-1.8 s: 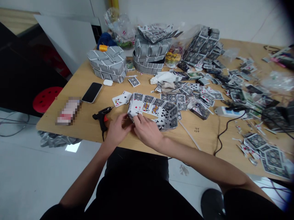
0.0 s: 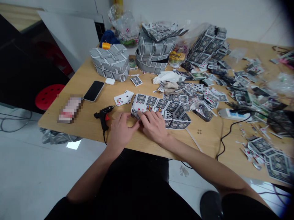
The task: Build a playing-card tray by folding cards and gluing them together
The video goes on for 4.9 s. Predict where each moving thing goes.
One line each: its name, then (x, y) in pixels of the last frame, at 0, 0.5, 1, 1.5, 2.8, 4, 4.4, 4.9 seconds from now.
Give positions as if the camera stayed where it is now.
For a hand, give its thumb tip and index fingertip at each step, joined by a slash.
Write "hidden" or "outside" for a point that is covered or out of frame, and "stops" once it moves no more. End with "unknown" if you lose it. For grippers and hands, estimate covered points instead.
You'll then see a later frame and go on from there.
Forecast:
right hand: (143, 118)/(137, 113) (141, 118)/(136, 114) (139, 119)/(136, 115) (138, 121)/(135, 117) (142, 118)/(137, 113) (141, 117)/(137, 112) (141, 118)/(137, 114) (137, 120)/(135, 115)

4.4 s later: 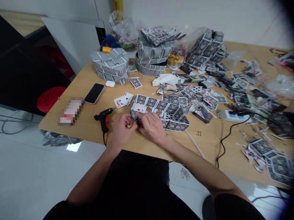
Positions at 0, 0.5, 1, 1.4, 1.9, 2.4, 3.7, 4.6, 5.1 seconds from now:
playing-card tray: (159, 113) (159, 114) (160, 114) (160, 113) (160, 114) (159, 114) (160, 114) (161, 110) (158, 107)
left hand: (135, 122)/(132, 118) (134, 120)/(131, 115) (135, 123)/(130, 117) (135, 122)/(132, 118) (134, 121)/(132, 118) (135, 121)/(131, 118) (136, 122)/(132, 118) (140, 124)/(135, 120) (115, 126)/(112, 128)
right hand: (140, 120)/(136, 115) (136, 121)/(135, 117) (140, 120)/(137, 114) (140, 121)/(136, 116) (139, 121)/(136, 116) (138, 121)/(136, 116) (139, 122)/(138, 116) (145, 122)/(135, 117) (153, 122)/(144, 118)

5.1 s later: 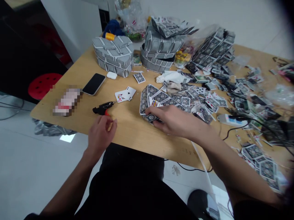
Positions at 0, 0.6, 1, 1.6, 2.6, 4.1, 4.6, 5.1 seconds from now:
black hot glue gun: (102, 109) (103, 108) (108, 112) (122, 119) (122, 120) (123, 120) stops
left hand: (115, 120)/(112, 123) (106, 116)/(101, 116) (117, 124)/(116, 125) (130, 126)/(128, 129) (130, 126)/(127, 132) stops

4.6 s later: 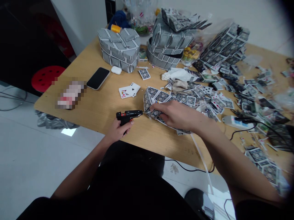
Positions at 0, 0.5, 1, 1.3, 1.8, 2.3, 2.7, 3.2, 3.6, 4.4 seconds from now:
playing-card tray: (166, 105) (166, 105) (167, 105) (167, 106) (167, 105) (167, 105) (169, 115) stops
black hot glue gun: (127, 116) (128, 114) (129, 114) (126, 112) (131, 113) (127, 113) (121, 117) (133, 119) (136, 117) (138, 119)
left hand: (134, 122)/(129, 130) (134, 121)/(129, 128) (134, 122)/(127, 127) (133, 118)/(127, 126) (139, 119)/(132, 126) (134, 120)/(126, 127) (129, 122)/(126, 127) (136, 123)/(130, 126) (139, 121)/(133, 123) (139, 124)/(134, 127)
right hand: (164, 114)/(150, 113) (165, 113)/(150, 112) (164, 114)/(150, 113) (164, 113)/(150, 112) (164, 112)/(150, 112) (165, 113)/(151, 112) (160, 109)/(148, 106) (152, 103)/(142, 98) (152, 104)/(143, 99) (153, 105)/(142, 100)

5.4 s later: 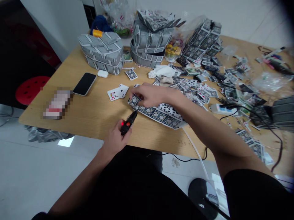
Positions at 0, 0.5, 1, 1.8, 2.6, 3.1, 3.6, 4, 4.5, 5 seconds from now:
black hot glue gun: (129, 123) (126, 124) (125, 122) (125, 120) (125, 119) (125, 122) (123, 123) (104, 115) stops
left hand: (130, 126)/(126, 130) (128, 127)/(124, 130) (128, 125)/(124, 127) (128, 123)/(124, 125) (127, 123)/(124, 125) (126, 125)/(123, 127) (125, 126)/(122, 129) (114, 118)/(114, 122) (111, 117)/(111, 120) (112, 117)/(112, 120)

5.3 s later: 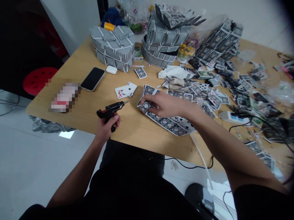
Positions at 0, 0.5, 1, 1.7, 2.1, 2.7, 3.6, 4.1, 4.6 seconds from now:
playing-card tray: (165, 117) (165, 111) (172, 107) (176, 107) (177, 108) (176, 107) stops
black hot glue gun: (109, 111) (109, 111) (117, 106) (123, 106) (125, 114) (126, 110) (125, 110) stops
left hand: (118, 115)/(118, 119) (119, 116)/(119, 119) (125, 111)/(125, 117) (129, 112)/(132, 118) (131, 119)/(134, 124) (130, 116)/(133, 121) stops
right hand: (152, 110)/(141, 106) (153, 105)/(145, 91) (152, 105)/(151, 104) (159, 110)/(158, 110) (159, 112)/(157, 111) (159, 108)/(157, 109) stops

